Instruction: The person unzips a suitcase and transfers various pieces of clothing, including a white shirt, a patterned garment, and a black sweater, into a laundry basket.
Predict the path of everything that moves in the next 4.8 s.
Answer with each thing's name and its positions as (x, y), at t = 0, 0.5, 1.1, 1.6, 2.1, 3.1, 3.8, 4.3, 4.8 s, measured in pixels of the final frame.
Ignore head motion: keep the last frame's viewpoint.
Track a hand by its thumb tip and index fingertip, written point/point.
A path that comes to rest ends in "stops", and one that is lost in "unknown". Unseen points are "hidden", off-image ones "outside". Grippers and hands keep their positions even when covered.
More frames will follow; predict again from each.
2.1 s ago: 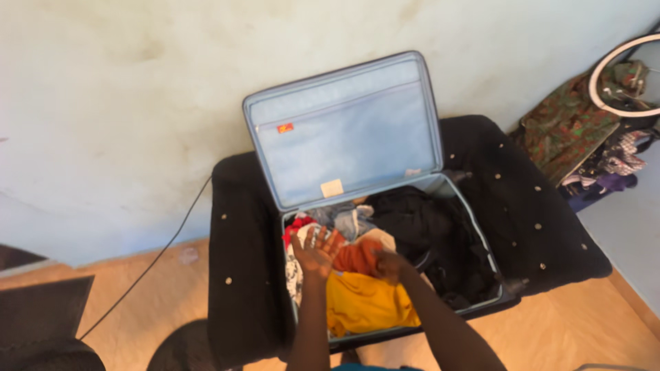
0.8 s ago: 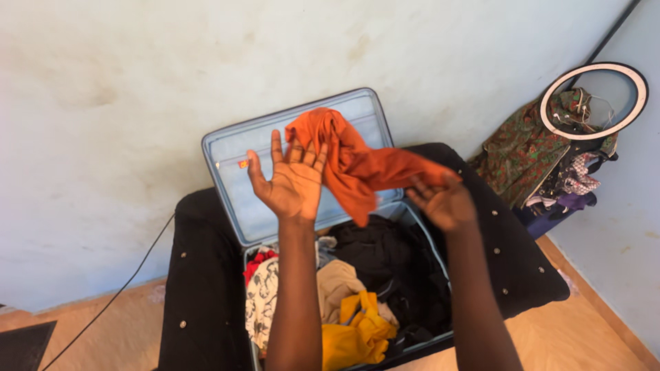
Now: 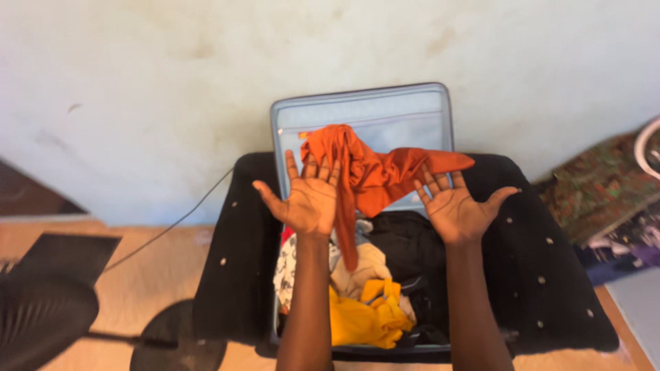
orange garment: (369, 175) (319, 236) outside hidden hidden outside outside outside outside
left hand: (255, 190)/(291, 147) (209, 283)/(240, 215) outside unknown
right hand: (513, 192)/(446, 158) (445, 210)/(370, 188) (224, 310)/(151, 322) outside outside outside outside outside outside

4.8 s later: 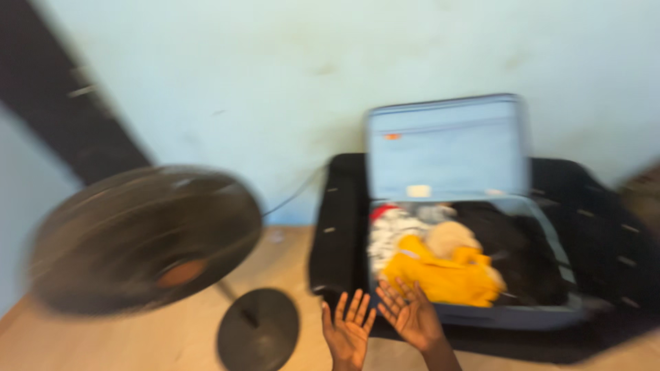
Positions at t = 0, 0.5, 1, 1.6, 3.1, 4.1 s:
yellow garment: (441, 274) (441, 274) (476, 224) outside (558, 193) outside
left hand: (322, 307)/(344, 293) (420, 241)/(433, 243) (425, 234)/(431, 234) (518, 164)/(517, 159) outside/(406, 232) unknown
right hand: (416, 286)/(394, 279) (534, 266)/(517, 261) (464, 241)/(460, 244) outside/(649, 44) (659, 101)/(498, 112) outside

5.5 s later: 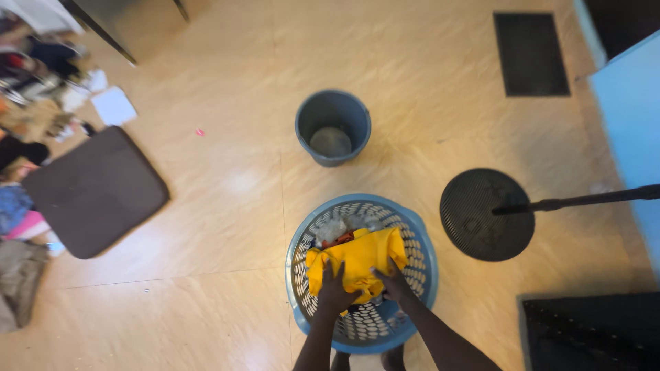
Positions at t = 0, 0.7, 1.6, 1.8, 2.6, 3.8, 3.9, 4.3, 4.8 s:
yellow garment: (357, 262) (361, 245) (398, 288) stops
left hand: (362, 288)/(341, 259) (352, 268)/(356, 242) outside outside outside unknown
right hand: (377, 267)/(386, 260) (362, 256)/(374, 232) outside outside outside unknown

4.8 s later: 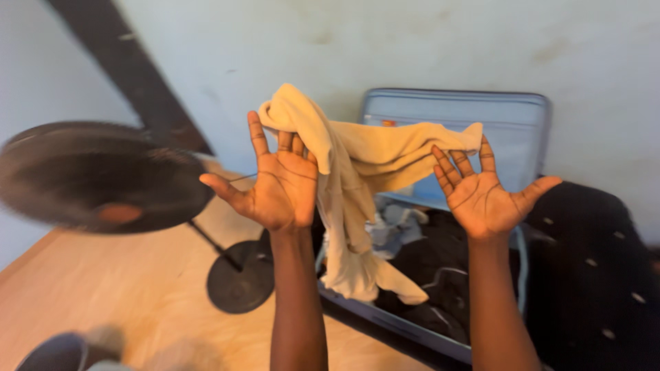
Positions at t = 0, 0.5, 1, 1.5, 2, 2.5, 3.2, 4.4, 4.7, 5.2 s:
beige long-sleeved top: (351, 170) (165, 251) outside outside outside outside outside stops
black garment with white stitching: (438, 283) (438, 283) (438, 283) (438, 283) (438, 283) (438, 283) (438, 283) (438, 283) (438, 283) (439, 254)
left hand: (205, 182)/(255, 109) outside outside outside outside outside outside (351, 241)/(379, 253) (386, 231)/(405, 246) (378, 229)/(389, 241)
right hand: (554, 182)/(477, 130) (300, 225)/(265, 193) (110, 325)/(111, 326) outside outside outside outside (459, 289)/(440, 277) (476, 252)/(490, 265) (440, 229)/(442, 230)

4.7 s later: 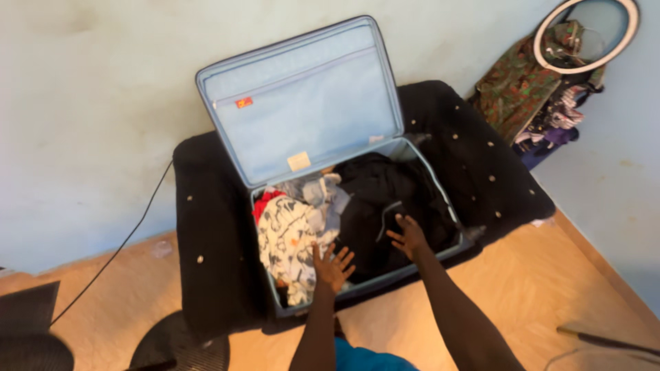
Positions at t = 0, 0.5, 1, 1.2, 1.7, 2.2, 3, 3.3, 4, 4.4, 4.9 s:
black garment with white stitching: (376, 227) (366, 229) (368, 123) (367, 128) (395, 118) (362, 204) outside hidden hidden hidden outside
left hand: (313, 246)/(333, 243) (301, 246)/(313, 246) (311, 183)/(317, 173) (283, 151)/(276, 141) (182, 167)/(216, 91) (142, 318)/(182, 182) unknown
right hand: (398, 215)/(406, 214) (356, 209)/(353, 206) (408, 49)/(405, 48) (454, 50)/(452, 48) (572, 59)/(478, 32) (515, 103)/(406, 75) outside unknown

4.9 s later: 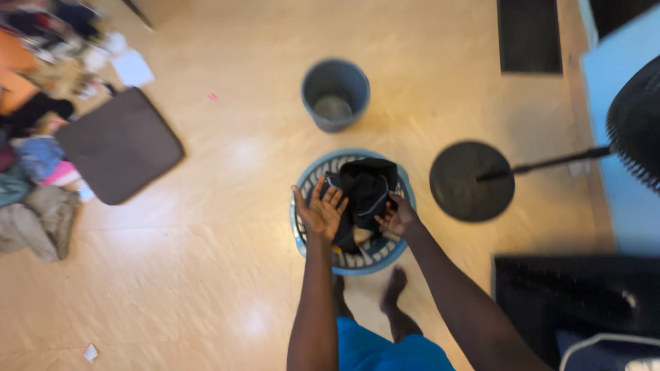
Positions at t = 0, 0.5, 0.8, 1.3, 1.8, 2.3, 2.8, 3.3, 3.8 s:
black garment with white stitching: (363, 196) (358, 199) (365, 199) (378, 207) (378, 207) hidden hidden hidden hidden
left hand: (292, 191)/(324, 178) (337, 197)/(345, 201) (359, 198)/(359, 198) (419, 257)/(419, 255) outside outside outside outside outside
right hand: (390, 191)/(386, 200) (372, 202)/(381, 201) (372, 207)/(382, 207) (476, 275)/(458, 262) outside outside outside outside outside

